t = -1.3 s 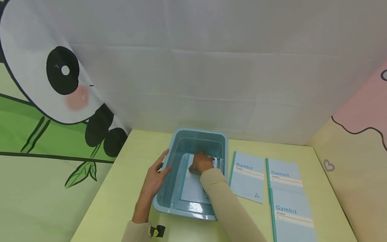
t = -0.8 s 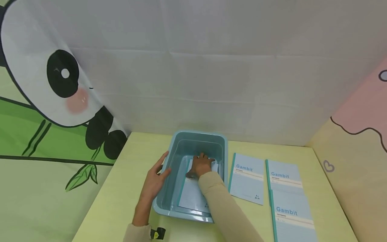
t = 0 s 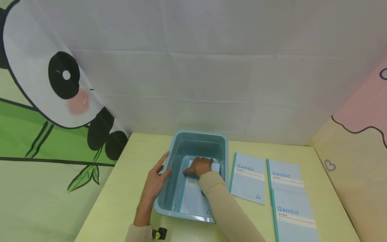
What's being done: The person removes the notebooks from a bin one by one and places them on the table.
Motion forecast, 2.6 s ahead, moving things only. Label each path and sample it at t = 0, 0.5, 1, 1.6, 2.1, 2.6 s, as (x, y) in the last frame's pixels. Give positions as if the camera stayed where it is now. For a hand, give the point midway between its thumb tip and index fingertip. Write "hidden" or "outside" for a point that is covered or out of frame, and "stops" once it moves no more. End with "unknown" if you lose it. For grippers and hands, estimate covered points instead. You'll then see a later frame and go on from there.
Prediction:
light blue Gambit notebook: (200, 188) (201, 180) (198, 170) (230, 149) (261, 156) (264, 177)
left hand: (165, 159) (165, 160) (166, 159) (171, 154) stops
right hand: (186, 171) (184, 162) (185, 144) (218, 125) (252, 132) (253, 149)

